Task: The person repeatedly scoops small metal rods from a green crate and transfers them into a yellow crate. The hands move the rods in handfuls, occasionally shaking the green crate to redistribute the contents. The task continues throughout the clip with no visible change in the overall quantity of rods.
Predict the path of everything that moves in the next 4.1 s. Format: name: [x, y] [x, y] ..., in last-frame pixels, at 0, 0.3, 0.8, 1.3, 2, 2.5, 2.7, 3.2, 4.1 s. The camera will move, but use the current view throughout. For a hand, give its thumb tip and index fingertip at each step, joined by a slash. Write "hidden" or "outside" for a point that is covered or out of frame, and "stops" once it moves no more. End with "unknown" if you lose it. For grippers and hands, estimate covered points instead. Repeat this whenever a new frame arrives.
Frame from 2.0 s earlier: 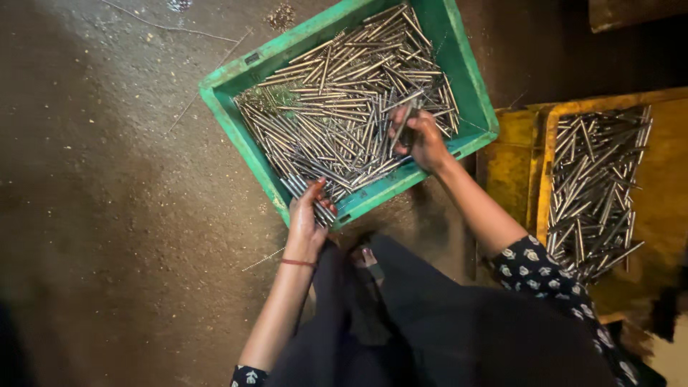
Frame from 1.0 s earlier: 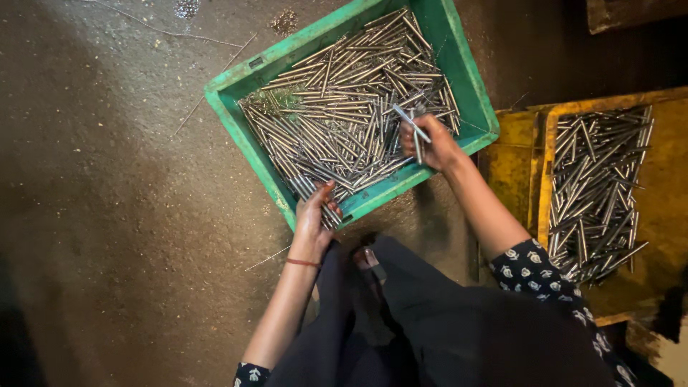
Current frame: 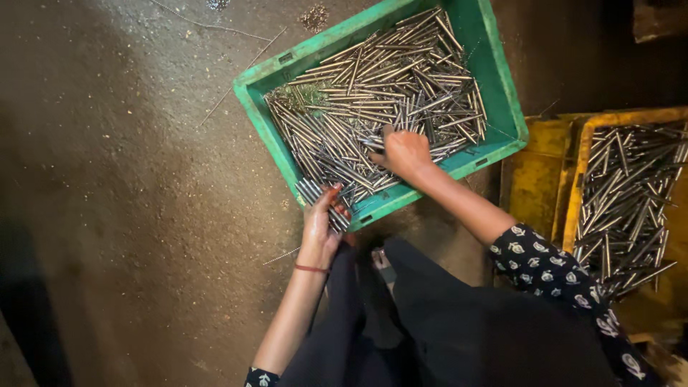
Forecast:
bundle of metal rods: [324, 205] [324, 205] [325, 201] [326, 207] [325, 222] [321, 196] [332, 190] [328, 181] [360, 210]
handful of metal rods: [375, 143] [374, 144] [408, 140] [406, 138] [374, 81] [390, 156] [354, 153] hidden hidden
left hand: [337, 187]/[329, 191] [335, 188]/[331, 190] [336, 183]/[334, 184] [336, 189]/[334, 192] [337, 204]/[329, 207] [333, 178]/[324, 182] [333, 173]/[340, 170] [336, 174]/[338, 169] [372, 203]/[372, 194]
right hand: [373, 158]/[393, 143] [377, 159]/[395, 150] [417, 151]/[412, 157] [397, 134]/[392, 143] [362, 72]/[359, 75] [383, 173]/[386, 170] [362, 176]/[361, 168] [343, 163]/[332, 150] [335, 171]/[326, 186]

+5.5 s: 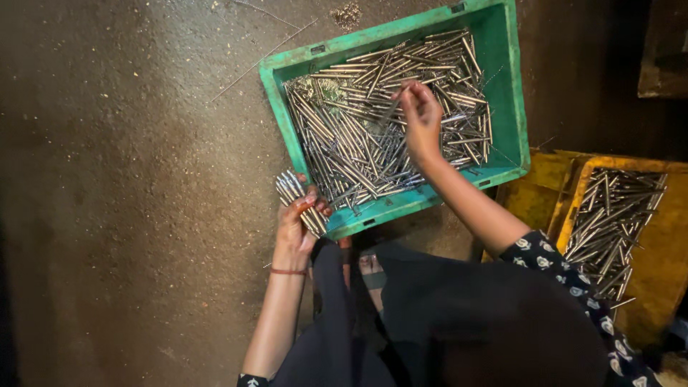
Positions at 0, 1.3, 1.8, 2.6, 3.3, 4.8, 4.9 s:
handful of metal rods: [393, 108] [363, 149] [357, 154] [338, 144] [334, 149] [406, 154] [410, 167]
left hand: [308, 199]/[303, 179] [312, 189]/[305, 173] [306, 191]/[299, 177] [302, 200]/[296, 187] [298, 204]/[293, 190] [302, 197]/[299, 184] [302, 195]/[299, 182]
right hand: [402, 94]/[398, 89] [351, 156]/[359, 160] [347, 156]/[347, 157] [339, 155]/[337, 147] [324, 160]/[341, 155] [389, 142]/[404, 155] [390, 160]/[411, 154]

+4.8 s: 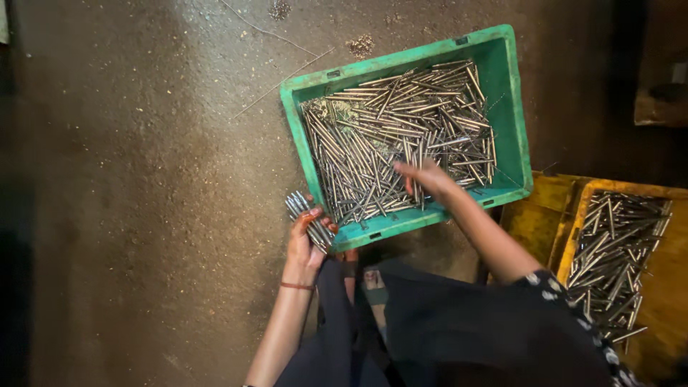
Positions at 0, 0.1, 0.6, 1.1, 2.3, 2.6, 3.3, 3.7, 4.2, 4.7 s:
bundle of metal rods: [311, 221] [311, 220] [317, 224] [320, 220] [336, 213] [333, 199] [295, 226] [294, 227] [295, 226] [302, 224]
handful of metal rods: [414, 175] [417, 188] [405, 163] [398, 136] [370, 188] hidden hidden hidden hidden hidden
handful of metal rods: hidden hidden hidden hidden hidden hidden hidden [341, 185] [357, 179] [377, 165]
left hand: [312, 212]/[309, 199] [311, 210]/[309, 198] [320, 217]/[318, 204] [323, 212]/[321, 198] [342, 203]/[336, 190] [332, 194]/[343, 186] [288, 224]/[290, 202] [287, 225]/[288, 203] [289, 222]/[289, 201] [296, 220]/[296, 201]
right hand: [397, 163]/[412, 176] [397, 180]/[419, 176] [385, 164]/[402, 161] [380, 137]/[389, 145] [356, 162]/[353, 182] [325, 210]/[349, 178] [354, 181]/[354, 180] [334, 192]/[347, 190] [348, 184]/[352, 184] [375, 130]/[371, 149]

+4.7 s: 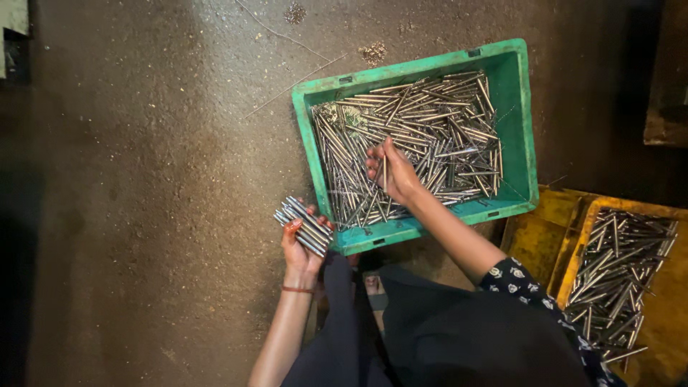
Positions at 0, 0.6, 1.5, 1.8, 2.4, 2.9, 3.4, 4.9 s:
bundle of metal rods: [305, 226] [309, 235] [304, 240] [305, 239] [296, 247] [295, 247] [290, 249] [297, 250]
handful of metal rods: [383, 171] [341, 173] [347, 160] [346, 135] [326, 123] [353, 126] [351, 133] [382, 145]
left hand: [299, 221]/[300, 202] [303, 230]/[306, 210] [298, 233]/[301, 213] [299, 233]/[302, 213] [290, 242]/[293, 220] [289, 241]/[291, 221] [283, 243]/[286, 223] [289, 244]/[294, 224]
right hand: [383, 136]/[378, 154] [333, 178]/[346, 173] [334, 160]/[340, 164] [336, 124]/[337, 139] [318, 129]/[338, 127] [332, 135]/[341, 135] [343, 137]/[356, 135] [364, 129]/[365, 133]

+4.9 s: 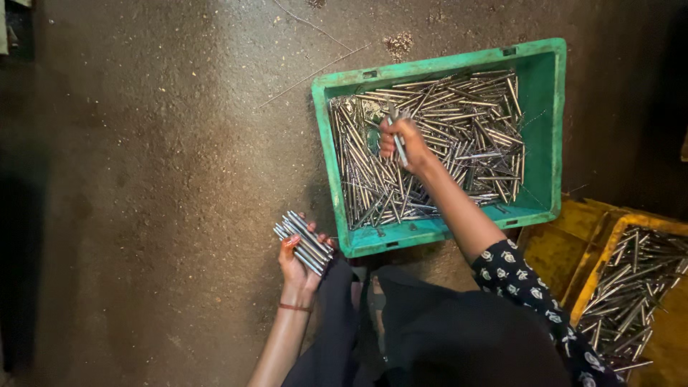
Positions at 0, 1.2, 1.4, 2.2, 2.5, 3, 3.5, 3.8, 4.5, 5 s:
bundle of metal rods: [304, 242] [318, 209] [446, 201] hidden hidden hidden hidden hidden hidden hidden
handful of metal rods: [397, 140] [414, 173] [511, 240] hidden hidden hidden hidden hidden hidden hidden
left hand: [297, 236]/[302, 216] [321, 200]/[330, 194] [456, 208]/[460, 206] [379, 124]/[378, 122] [343, 160]/[352, 158] [384, 170]/[393, 176] [375, 169]/[379, 174] [373, 170]/[377, 173] [381, 171]/[389, 179] [369, 167]/[371, 192]
right hand: [380, 122]/[380, 126] [407, 166]/[407, 177] [514, 233]/[511, 237] [468, 167]/[468, 158] [472, 165]/[471, 162] [428, 181]/[434, 177] [450, 162]/[454, 165] [444, 163]/[454, 171] [405, 205]/[414, 202] [448, 153]/[445, 146]

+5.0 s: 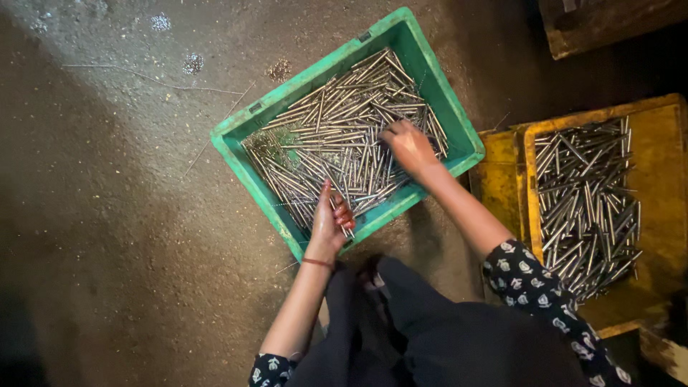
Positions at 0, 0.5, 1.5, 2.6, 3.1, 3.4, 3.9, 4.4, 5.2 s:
small bunch of metal rods: [341, 215] [336, 215] [297, 213] [299, 217] [304, 215] [316, 215] [308, 214] stops
left hand: [324, 182]/[335, 204] [324, 183]/[326, 203] [274, 181]/[282, 200] [278, 186]/[284, 206] [282, 184]/[290, 202] [297, 182]/[306, 198] [291, 189]/[302, 203] [288, 194]/[296, 201] [285, 192]/[299, 200]
right hand: [388, 139]/[383, 134] [405, 127]/[398, 131] [353, 162]/[372, 165] [354, 158]/[357, 158] [372, 176]/[377, 183] [362, 187]/[363, 183] [347, 179]/[367, 180] [363, 150]/[359, 157] [382, 172]/[379, 165]

